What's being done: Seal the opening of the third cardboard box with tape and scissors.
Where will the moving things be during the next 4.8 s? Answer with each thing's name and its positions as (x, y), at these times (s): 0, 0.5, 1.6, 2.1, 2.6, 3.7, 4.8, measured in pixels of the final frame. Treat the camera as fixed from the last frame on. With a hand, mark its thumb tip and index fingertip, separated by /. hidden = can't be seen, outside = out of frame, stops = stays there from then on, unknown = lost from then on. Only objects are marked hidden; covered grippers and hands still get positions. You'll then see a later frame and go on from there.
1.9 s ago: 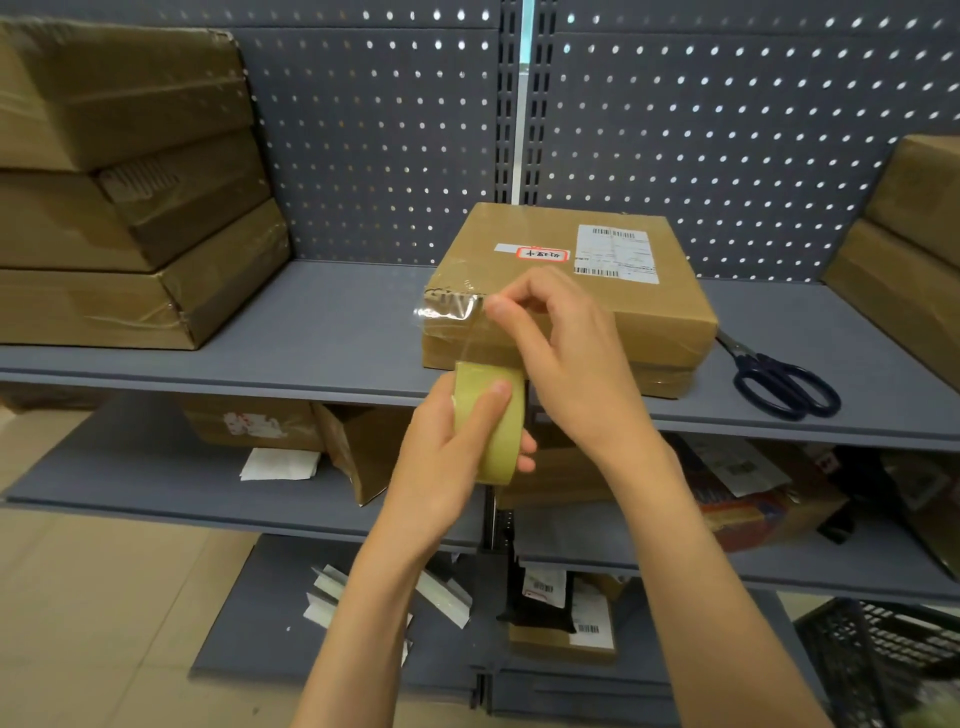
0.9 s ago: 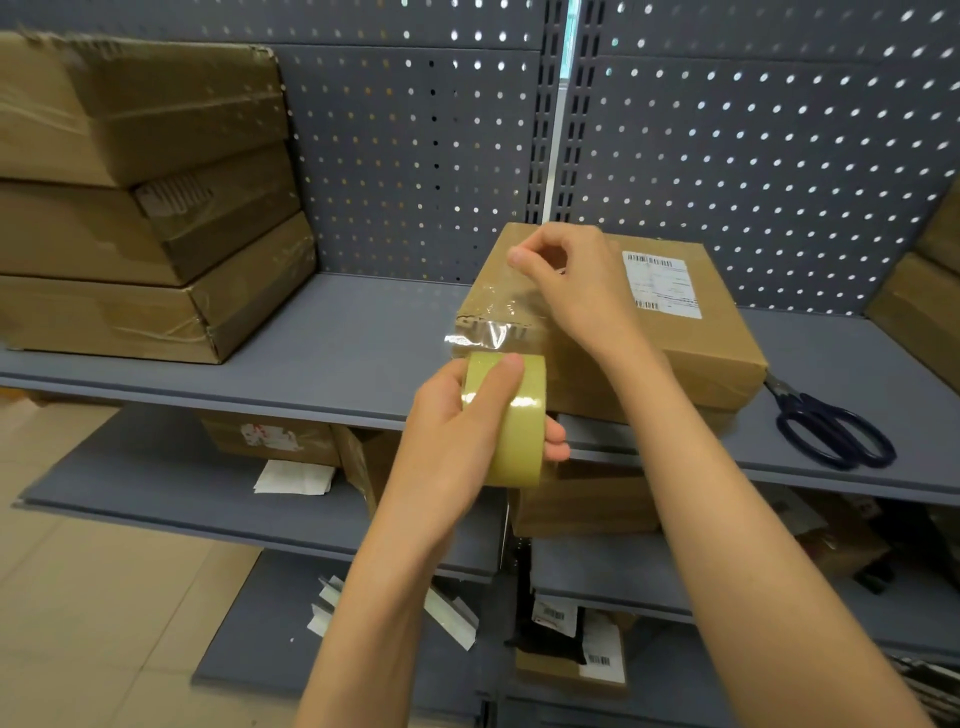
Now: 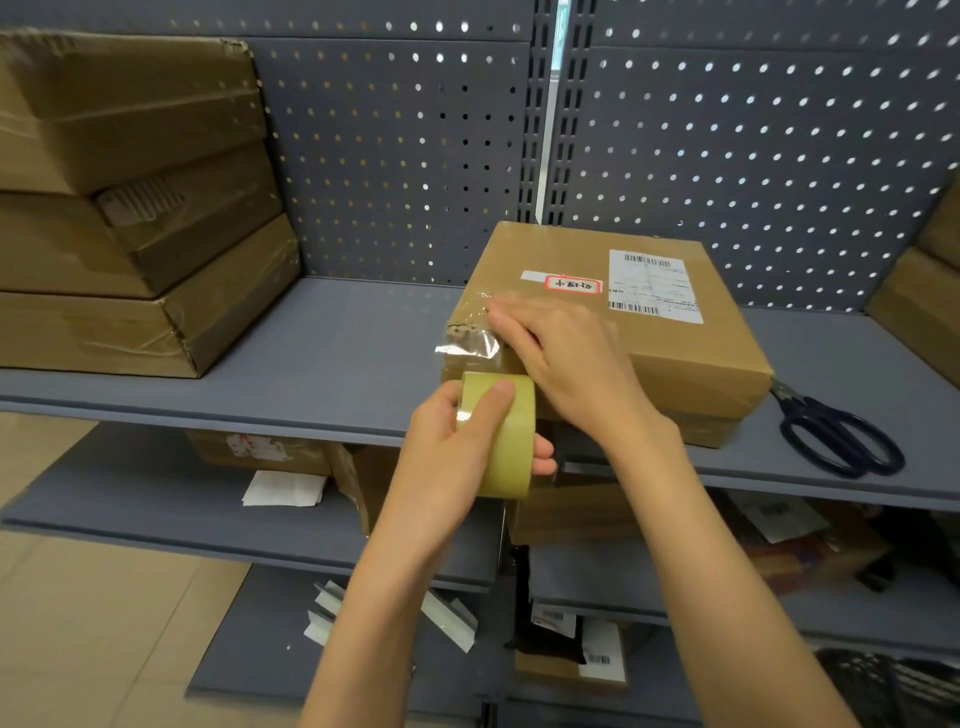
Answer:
yellowish tape roll: (499, 435) (535, 441) (527, 508) stops
left hand: (510, 376)/(523, 389) (545, 381)/(563, 402) (541, 444)/(502, 444) (504, 431)/(499, 427) (497, 440)/(502, 433) (520, 424)/(519, 427) (511, 431)/(513, 432)
right hand: (496, 313)/(486, 327) (531, 316)/(507, 302) (529, 311)/(502, 309) (527, 312)/(503, 312) (527, 311)/(505, 322) (527, 308)/(513, 331) (545, 316)/(542, 272)

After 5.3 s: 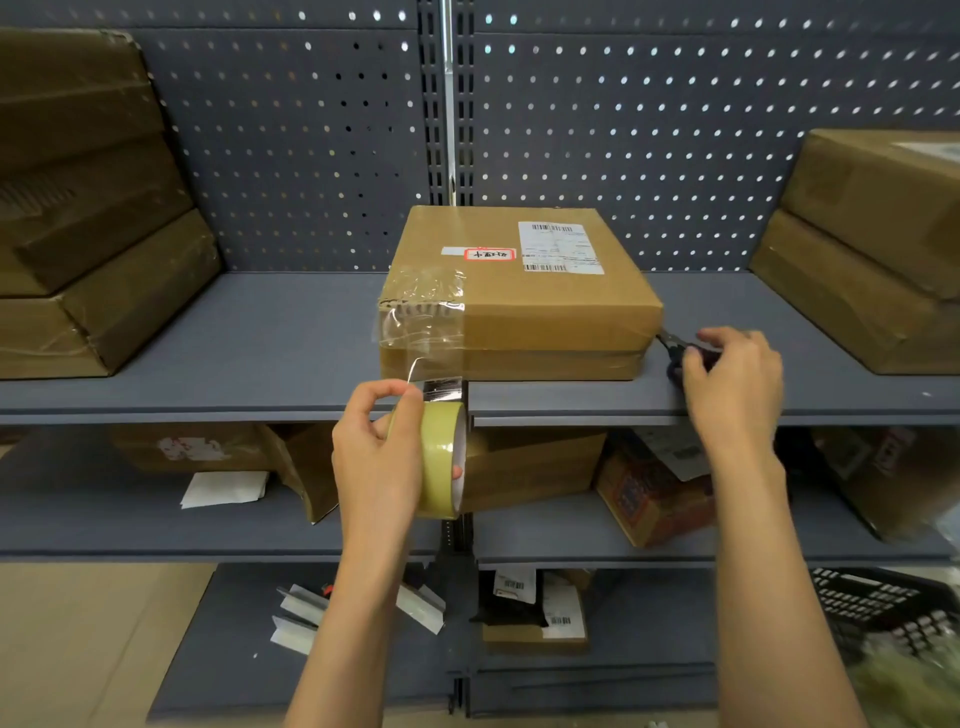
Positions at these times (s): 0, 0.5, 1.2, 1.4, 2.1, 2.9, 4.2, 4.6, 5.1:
yellowish tape roll: (435, 459) (436, 461) (434, 461) (437, 460) (435, 460) (433, 463) (467, 435) (517, 437) (485, 373)
dark blue scissors: (690, 357) (693, 362) (546, 344) (570, 373) (512, 413) (514, 420) (686, 362) (683, 364) (690, 370)
left hand: (416, 388)/(420, 388) (416, 386)/(420, 385) (414, 387)/(415, 385) (417, 384)/(419, 384) (413, 385)/(419, 388) (406, 393)/(416, 395) (427, 363)/(441, 372) (474, 372)/(466, 374) (473, 340)/(445, 300)
right hand: (699, 342)/(711, 327) (705, 364)/(724, 370) (519, 390)/(562, 354) (552, 420)/(588, 389) (500, 442)/(534, 432) (503, 447)/(530, 437) (694, 372)/(713, 359) (694, 370)/(705, 367) (674, 295)/(668, 277)

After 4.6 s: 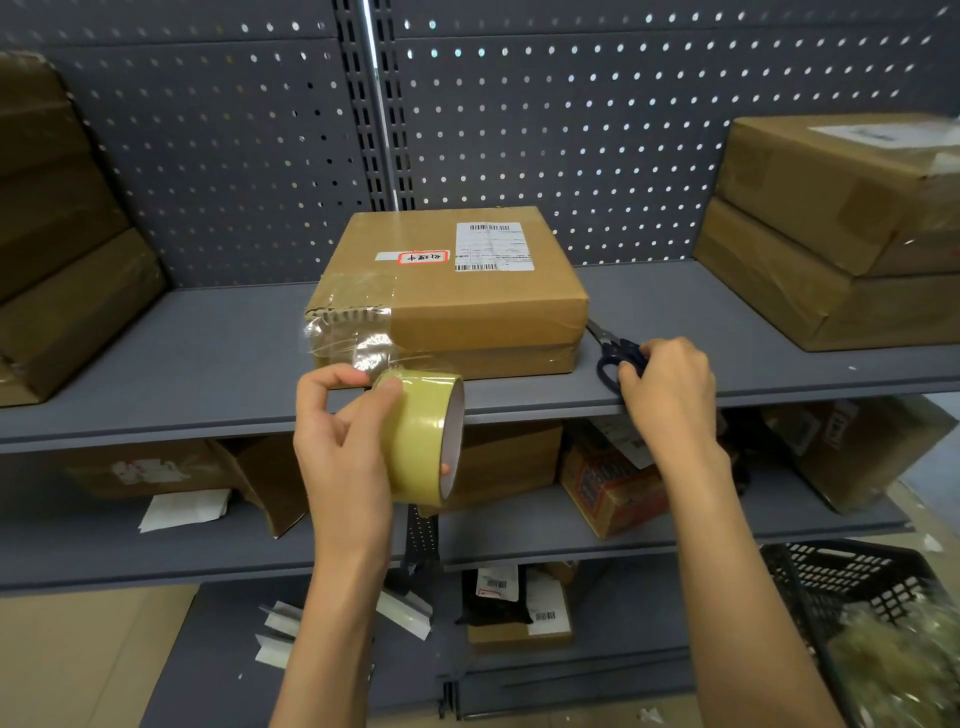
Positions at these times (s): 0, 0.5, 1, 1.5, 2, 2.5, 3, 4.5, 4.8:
yellowish tape roll: (418, 437) (355, 374) (218, 347) (210, 349) stops
left hand: (386, 375)/(374, 378) (363, 344)/(323, 305) (244, 344)/(221, 307) (258, 360)/(249, 327) (335, 309)/(346, 265) (330, 300)/(343, 267) (350, 342)/(357, 280) (350, 334)/(348, 302) (353, 333)/(342, 296)
right hand: (629, 360)/(642, 355) (593, 287)/(589, 269) (418, 272)/(416, 257) (391, 288)/(392, 281) (322, 299)/(338, 270) (355, 290)/(369, 268) (360, 337)/(385, 290) (354, 310)/(371, 297) (365, 309)/(381, 292)

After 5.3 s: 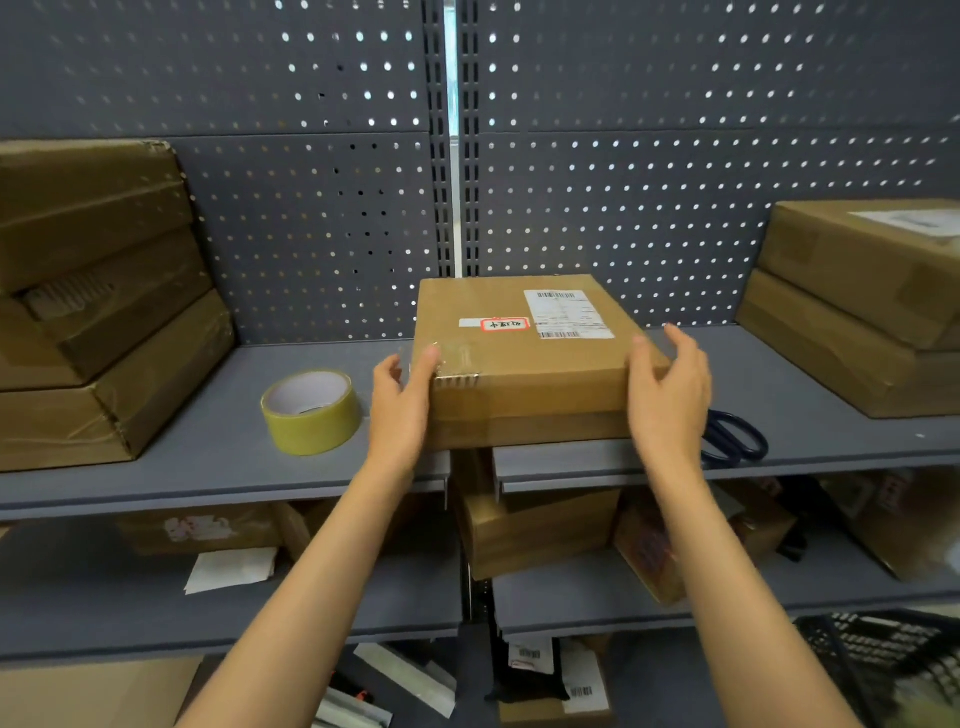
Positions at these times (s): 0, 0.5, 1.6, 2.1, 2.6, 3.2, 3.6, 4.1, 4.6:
flat cardboard box with white label and red-bordered sticker: (533, 360) (534, 352) (559, 173) (501, 216) (497, 204) (535, 294) (526, 359) (530, 368) (533, 358)
left hand: (432, 346)/(400, 347) (446, 343)/(435, 347) (536, 323)/(471, 303) (369, 306)/(385, 288) (487, 335)/(396, 312) (415, 338)/(432, 329) (411, 362)/(441, 369) (418, 349)/(451, 357) (427, 366)/(404, 332)
right hand: (639, 332)/(667, 318) (651, 340)/(636, 350) (503, 354)/(590, 309) (654, 307)/(629, 290) (615, 324)/(604, 303) (690, 307)/(694, 304) (641, 366)/(653, 379) (638, 355)/(642, 365) (644, 350)/(679, 335)

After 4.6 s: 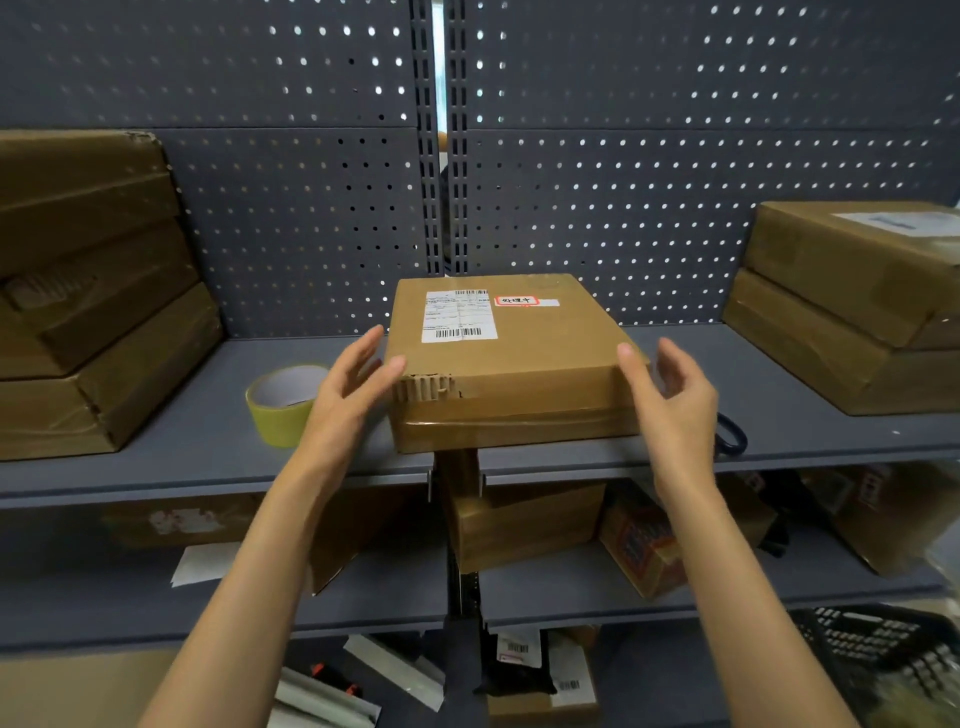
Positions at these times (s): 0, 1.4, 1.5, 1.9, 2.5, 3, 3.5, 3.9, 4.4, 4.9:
yellowish tape roll: (290, 404) (290, 404) (290, 404) (290, 404) (290, 404) (300, 401) (312, 341) (363, 354) (419, 383) (413, 419)
left hand: (410, 359)/(389, 326) (415, 386)/(428, 352) (414, 383)/(425, 352) (414, 382)/(421, 353) (340, 395)/(327, 398) (319, 423)/(305, 412) (333, 349)/(309, 355) (384, 353)/(373, 355) (445, 389)/(427, 392) (435, 409)/(425, 407)
right hand: (625, 345)/(661, 331) (441, 372)/(441, 349) (440, 373)/(440, 351) (442, 370)/(440, 351) (426, 368)/(430, 360) (375, 361)/(384, 360) (376, 321)/(368, 310) (387, 298)/(366, 266) (421, 324)/(419, 326) (406, 345)/(405, 355)

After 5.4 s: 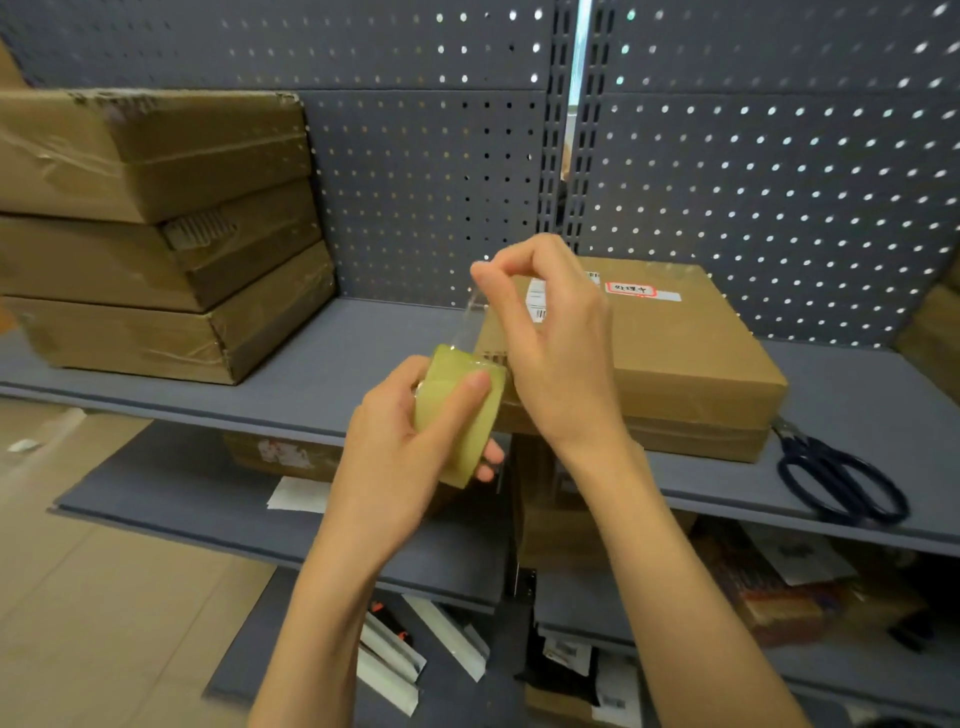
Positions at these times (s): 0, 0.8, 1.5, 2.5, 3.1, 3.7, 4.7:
yellowish tape roll: (458, 413) (488, 466) (491, 463) (494, 459) (487, 480) (480, 525) (475, 524)
left hand: (477, 373)/(479, 389) (509, 403)/(520, 429) (498, 402)/(519, 414) (507, 401)/(523, 410) (505, 417)/(520, 442) (500, 467)/(451, 448) (468, 451)/(471, 453)
right hand: (482, 264)/(487, 284) (496, 265)/(503, 285) (482, 289)/(489, 304) (466, 324)/(476, 331) (470, 332)/(477, 302) (477, 327)/(482, 298) (478, 326)/(481, 294)

